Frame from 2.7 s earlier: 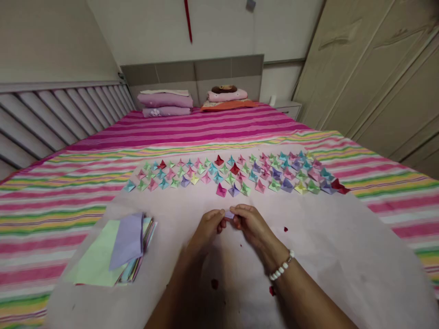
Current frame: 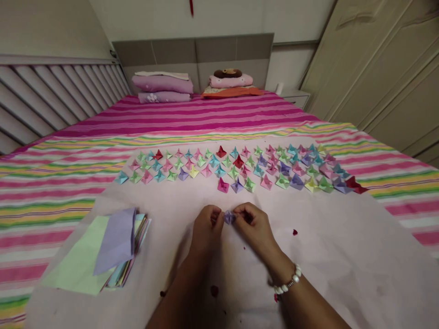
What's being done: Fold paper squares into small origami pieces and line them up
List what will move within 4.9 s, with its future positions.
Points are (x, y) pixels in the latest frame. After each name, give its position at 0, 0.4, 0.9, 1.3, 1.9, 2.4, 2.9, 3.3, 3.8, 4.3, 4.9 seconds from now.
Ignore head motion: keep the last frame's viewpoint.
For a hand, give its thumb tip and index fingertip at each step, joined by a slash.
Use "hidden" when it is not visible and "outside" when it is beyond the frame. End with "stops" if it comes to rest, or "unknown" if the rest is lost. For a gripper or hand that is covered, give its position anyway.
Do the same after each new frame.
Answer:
small purple origami boat: (228, 218) (228, 217) (228, 217) (228, 215) (228, 213) (229, 212) (223, 206) (209, 184) (206, 190) (207, 186) (208, 184)
left hand: (223, 213)/(222, 214) (217, 218)/(226, 217) (218, 219)/(229, 215) (217, 220)/(229, 213) (224, 217)/(229, 214) (224, 216)/(228, 215) (209, 207)/(213, 198) (216, 214)/(214, 203) (207, 205)/(204, 191) (204, 195)/(210, 195) (205, 188)/(208, 191)
right hand: (236, 216)/(234, 215) (240, 216)/(234, 219) (240, 217)/(233, 220) (240, 218)/(232, 219) (236, 220)/(229, 219) (240, 221)/(230, 219) (235, 211)/(230, 215) (215, 188)/(213, 193) (217, 185)/(213, 185) (237, 197)/(232, 201) (230, 191)/(226, 193)

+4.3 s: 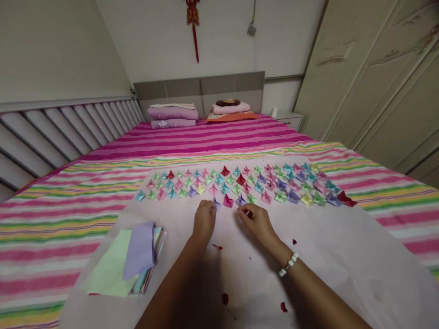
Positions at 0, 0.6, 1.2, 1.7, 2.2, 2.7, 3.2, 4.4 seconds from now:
left hand: (213, 210)/(218, 210) (213, 204)/(216, 207) (216, 205)/(218, 206) (217, 205)/(218, 206) (216, 222)/(216, 216) (150, 263)/(142, 247) (121, 281)/(116, 265) (110, 287)/(117, 274)
right hand: (242, 211)/(238, 215) (235, 206)/(232, 208) (231, 203)/(229, 207) (229, 203)/(227, 206) (228, 203)/(228, 206) (235, 262)/(232, 265) (241, 305)/(238, 311) (162, 284)/(145, 260)

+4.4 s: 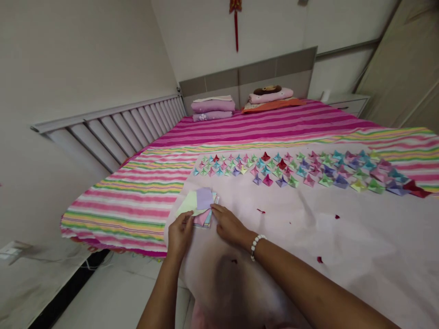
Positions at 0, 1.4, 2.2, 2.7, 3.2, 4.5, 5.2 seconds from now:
light green paper square: (191, 205) (250, 232) (301, 277) (303, 243) (276, 244) (312, 268) (314, 269)
left hand: (192, 217)/(193, 213) (238, 218)/(240, 214) (305, 269)/(296, 258) (249, 222)/(270, 226) (278, 240)/(276, 228) (315, 276)/(299, 260) (302, 264)/(295, 261)
right hand: (222, 224)/(209, 208) (266, 252)/(265, 227) (311, 259)/(305, 254) (322, 250)/(312, 241) (323, 272)/(316, 238) (314, 266)/(304, 258) (311, 263)/(306, 258)

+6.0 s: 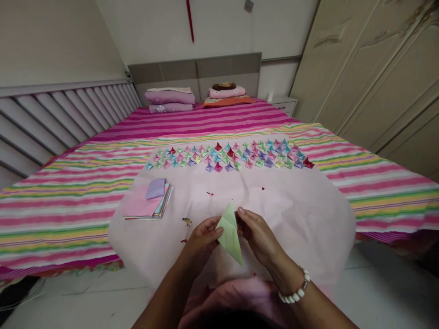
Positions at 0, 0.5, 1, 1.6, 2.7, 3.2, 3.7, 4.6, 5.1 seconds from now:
light green paper square: (230, 232) (231, 236) (231, 236) (230, 236) (231, 233) (232, 228) (230, 236) (229, 221) (229, 227)
left hand: (225, 227)/(228, 219) (226, 232)/(228, 218) (225, 231)/(226, 216) (223, 229)/(223, 213) (223, 228)/(222, 217) (226, 223)/(226, 216) (221, 231)/(223, 215) (227, 226)/(228, 226) (224, 218)/(226, 220)
right hand: (237, 209)/(234, 223) (234, 213)/(235, 223) (235, 214)/(234, 220) (235, 215)/(235, 219) (229, 226)/(228, 221) (230, 223)/(225, 224) (236, 228)/(226, 223) (234, 220)/(238, 228) (228, 228)/(231, 233)

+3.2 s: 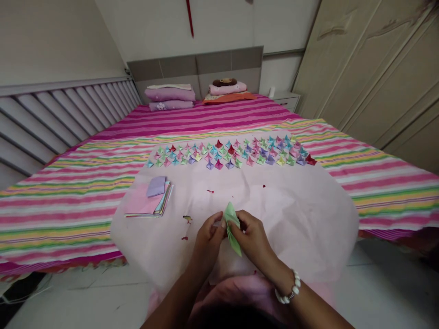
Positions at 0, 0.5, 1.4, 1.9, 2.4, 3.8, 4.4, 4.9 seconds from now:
light green paper square: (232, 226) (230, 233) (230, 218) (229, 225) (228, 222) (228, 222) (227, 223) (227, 215)
left hand: (226, 221)/(226, 214) (222, 229)/(223, 212) (227, 224)/(229, 223) (224, 216)/(226, 218) (225, 228)/(224, 215) (225, 231)/(233, 226) (226, 222)/(218, 206) (227, 223)/(227, 224)
right hand: (231, 221)/(225, 221) (236, 226)/(226, 221) (234, 218)/(238, 226) (229, 225)/(232, 230) (230, 224)/(233, 228) (232, 227)/(232, 228) (227, 229)/(231, 229) (230, 220)/(233, 225)

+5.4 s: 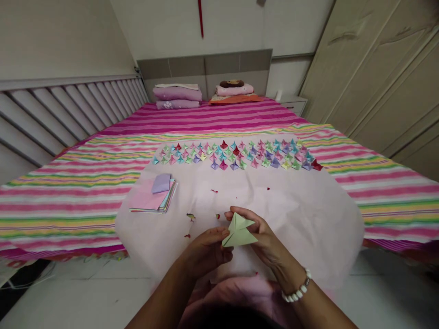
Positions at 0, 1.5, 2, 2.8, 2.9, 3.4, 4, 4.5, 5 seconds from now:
light green paper square: (239, 232) (231, 231) (228, 231) (237, 231) (238, 233) (236, 227) (229, 222) (230, 221) (233, 225)
left hand: (232, 230)/(233, 234) (227, 229)/(231, 219) (233, 235)/(229, 222) (231, 232)/(227, 228) (232, 235)/(225, 233) (232, 229)/(226, 227) (229, 223)/(229, 212) (230, 225)/(231, 210) (231, 227)/(229, 205)
right hand: (239, 235)/(233, 209) (238, 226)/(239, 223) (239, 228)/(234, 224) (238, 219)/(238, 230) (237, 220)/(238, 230) (232, 227)/(234, 230) (236, 226)/(231, 228) (240, 226)/(231, 224) (243, 224)/(233, 219)

